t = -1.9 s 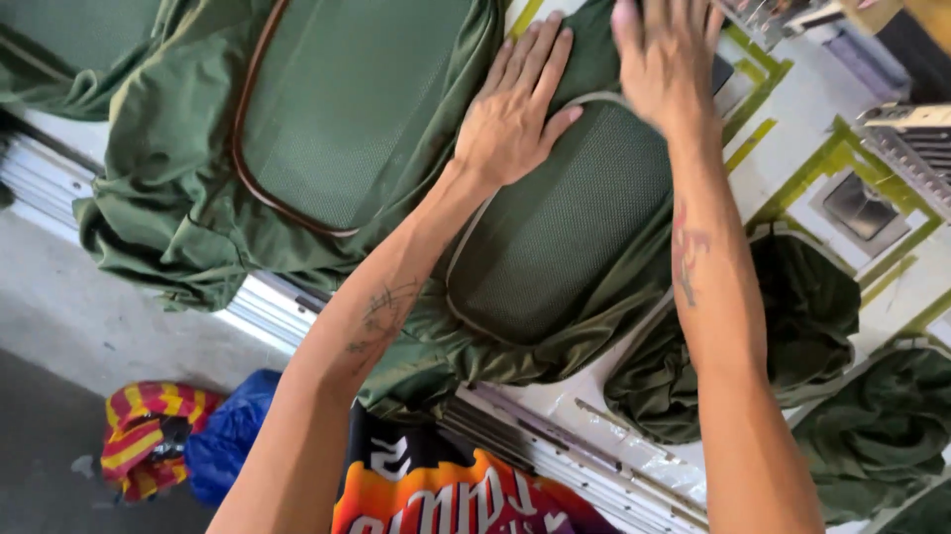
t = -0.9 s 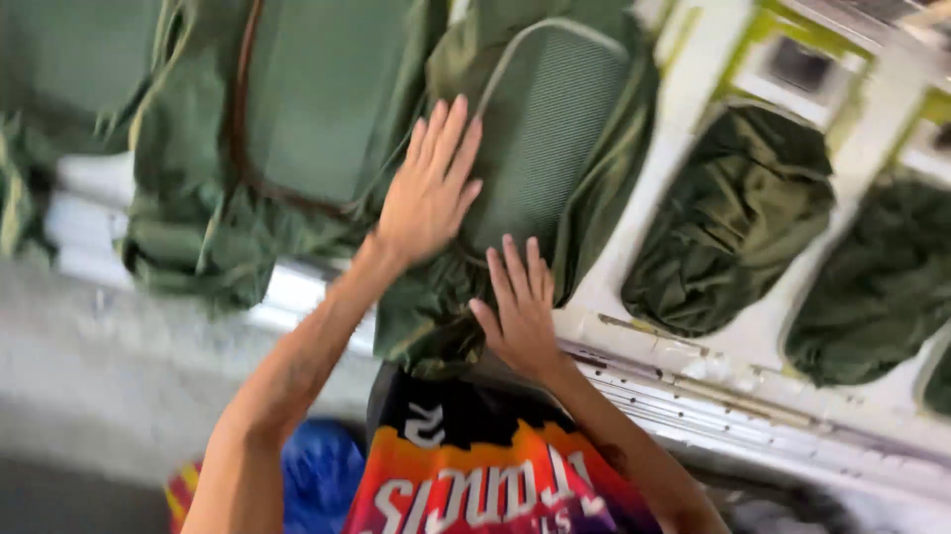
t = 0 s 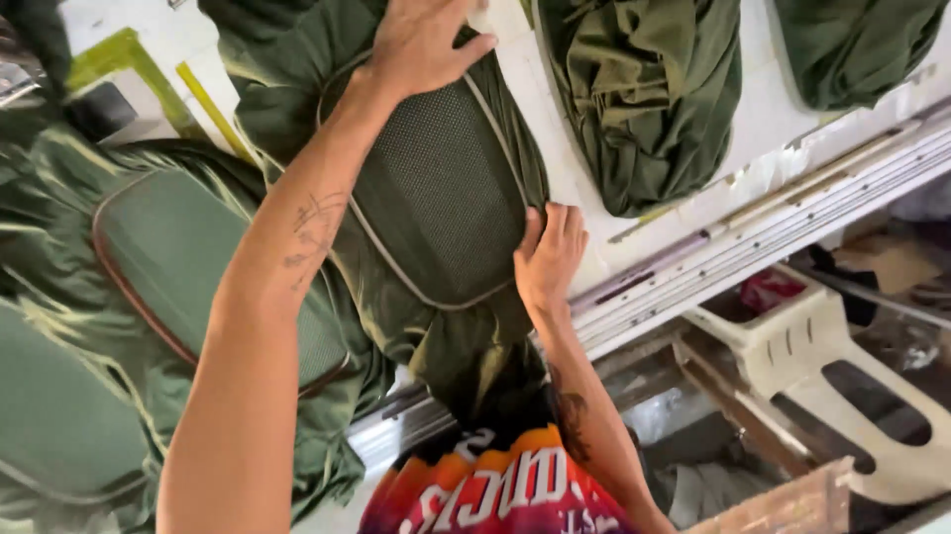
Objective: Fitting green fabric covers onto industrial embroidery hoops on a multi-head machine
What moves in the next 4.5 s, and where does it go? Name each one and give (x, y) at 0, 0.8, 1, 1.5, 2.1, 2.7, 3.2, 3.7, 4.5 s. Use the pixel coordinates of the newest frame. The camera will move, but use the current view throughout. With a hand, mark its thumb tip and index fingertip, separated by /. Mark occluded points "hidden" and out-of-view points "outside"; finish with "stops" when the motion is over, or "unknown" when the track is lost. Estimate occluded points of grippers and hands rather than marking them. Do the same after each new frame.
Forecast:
green mesh fabric garment: (639, 89) (639, 89) (639, 89) (639, 89) (639, 89) (644, 86) (737, 99) (671, 105) (676, 84)
right hand: (533, 220)/(546, 217) (489, 232)/(523, 171) (433, 187)/(436, 132) (429, 63)/outside (467, 171)/(482, 110) (720, 32)/(731, 6) (931, 182)/(921, 190) (741, 149)/(729, 145) outside

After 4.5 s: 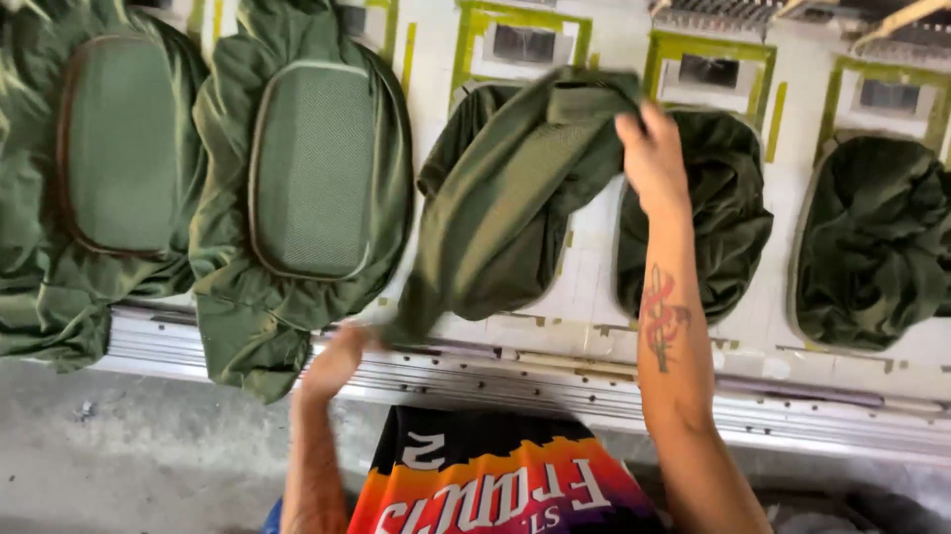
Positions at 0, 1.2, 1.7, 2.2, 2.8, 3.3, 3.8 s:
green mesh fabric garment: (502, 200) (468, 241) (486, 233) (476, 245) (479, 240) (483, 259) (492, 230)
left hand: (394, 343)/(415, 319) (336, 343)/(362, 324) (433, 327)/(390, 297) (422, 348)/(423, 305) (442, 345)/(427, 337) (456, 402)/(456, 396) (485, 199)/(475, 168)
right hand: (611, 126)/(614, 112) (498, 272)/(501, 265) (489, 294)/(510, 277) (482, 281)/(477, 274) (538, 286)/(542, 281) (512, 282)/(527, 250) (624, 54)/(624, 33)

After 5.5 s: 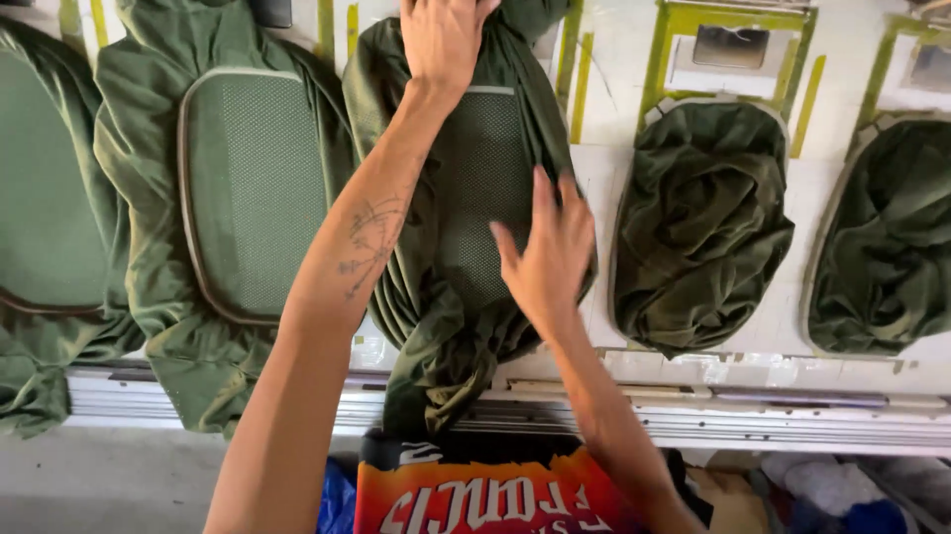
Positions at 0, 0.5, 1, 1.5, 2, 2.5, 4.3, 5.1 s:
green mesh fabric garment: (473, 208) (480, 215) (477, 224) (458, 246) (460, 229) (464, 222) (467, 202) (465, 209)
right hand: (512, 220)/(555, 178) (605, 162)/(602, 123) (479, 134)/(462, 91) (489, 123)/(454, 101) (386, 82)/(399, 75) (369, 70)/(397, 64) outside (482, 63)/(496, 11)

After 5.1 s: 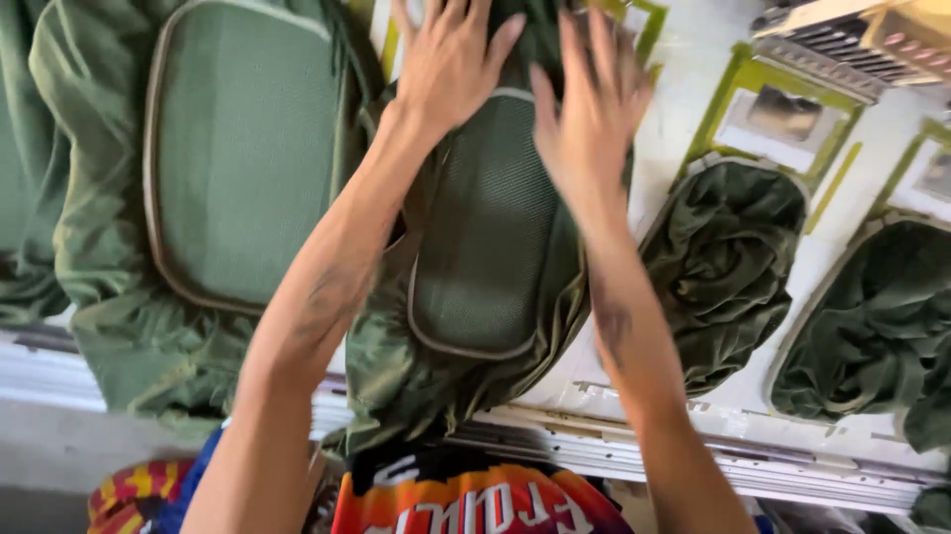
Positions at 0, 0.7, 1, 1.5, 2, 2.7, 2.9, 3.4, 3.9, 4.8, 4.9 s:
green mesh fabric garment: (483, 230) (501, 236) (495, 234) (495, 234) (501, 231) (489, 264) (478, 273) (460, 289) (478, 245) (494, 242) (492, 241)
right hand: (536, 75)/(570, 25) (566, 252)/(614, 233) (585, 237)/(629, 210) (633, 115)/(631, 127) (612, 92)/(635, 131) (535, 294)/(573, 254) (454, 397)/(465, 353) (410, 174)/(383, 162) (382, 92)/(377, 81) (579, 169)/(636, 116) (567, 215)/(627, 178)

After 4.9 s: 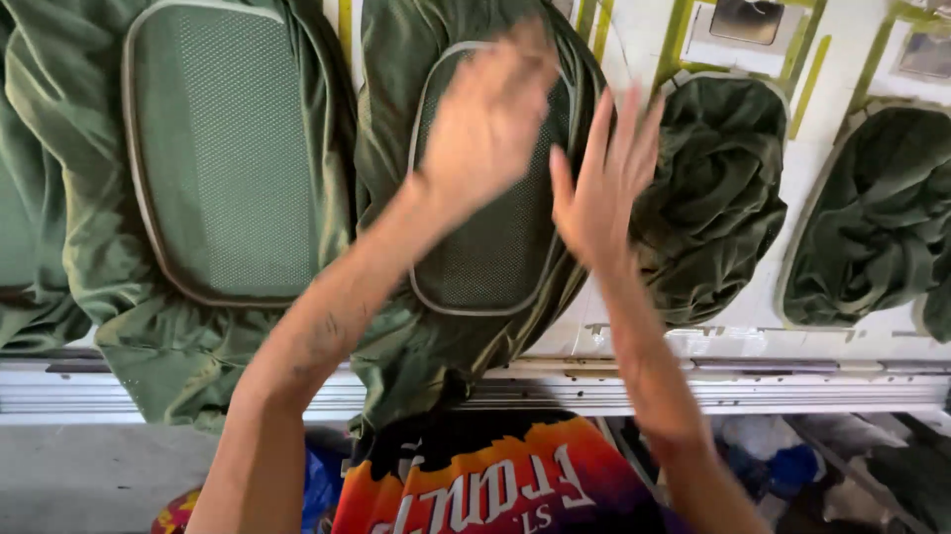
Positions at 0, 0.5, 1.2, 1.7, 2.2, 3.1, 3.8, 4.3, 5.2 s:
green mesh fabric garment: (706, 196) (706, 196) (706, 196) (706, 196) (706, 196) (706, 196) (706, 196) (706, 196) (694, 225)
left hand: (529, 105)/(544, 69) (579, 344)/(575, 320) (618, 91)/(609, 87) (589, 60)/(600, 43) (601, 56)/(595, 54) (591, 36)/(582, 28) (627, 146)/(664, 104) (570, 264)/(586, 236) (651, 346)/(652, 327)
right hand: (552, 150)/(603, 98) (585, 233)/(612, 203) (585, 248)/(630, 235) (615, 58)/(598, 71) (617, 60)/(627, 43) (591, 51)/(624, 85) (550, 268)/(597, 245) (641, 264)/(706, 260) (691, 330)/(696, 309)

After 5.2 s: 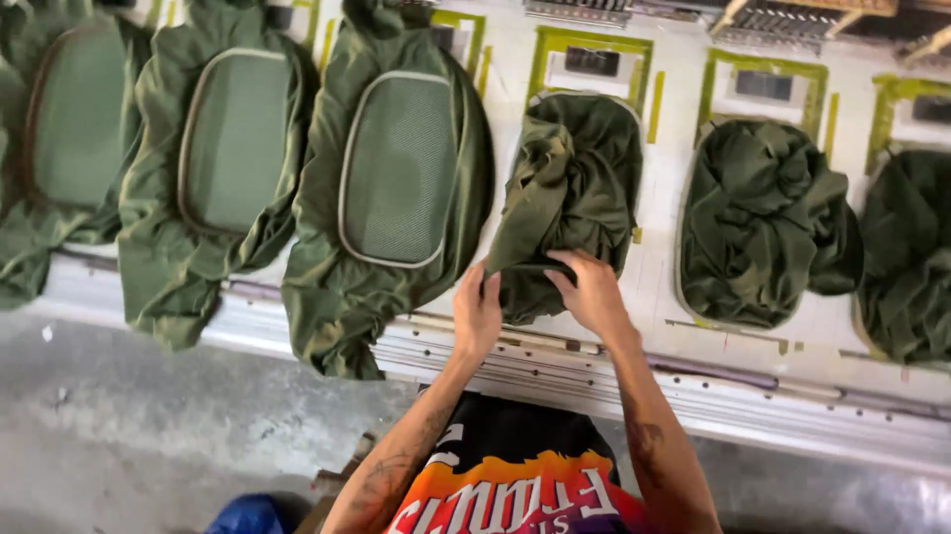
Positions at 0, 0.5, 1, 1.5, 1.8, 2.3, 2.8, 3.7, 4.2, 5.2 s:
green mesh fabric garment: (568, 205) (560, 208) (571, 192) (580, 219) (565, 215) (569, 214) (573, 208) (557, 231) (541, 233) (546, 203)
left hand: (494, 267)/(504, 258) (478, 290)/(474, 289) (533, 250)/(534, 227) (525, 329)/(537, 326) (543, 276)/(537, 263) (570, 244)/(550, 222) (569, 247)/(575, 231) (546, 336)/(518, 307) (452, 228)/(474, 222) (540, 219)/(519, 222)
right hand: (548, 273)/(549, 253) (566, 346)/(549, 328) (632, 124)/(639, 147) (715, 197)/(687, 180) (531, 355)/(508, 316) (646, 182)/(642, 181) (714, 172)/(712, 187) (546, 219)/(559, 157) (552, 283)/(552, 262) (579, 249)/(567, 241)

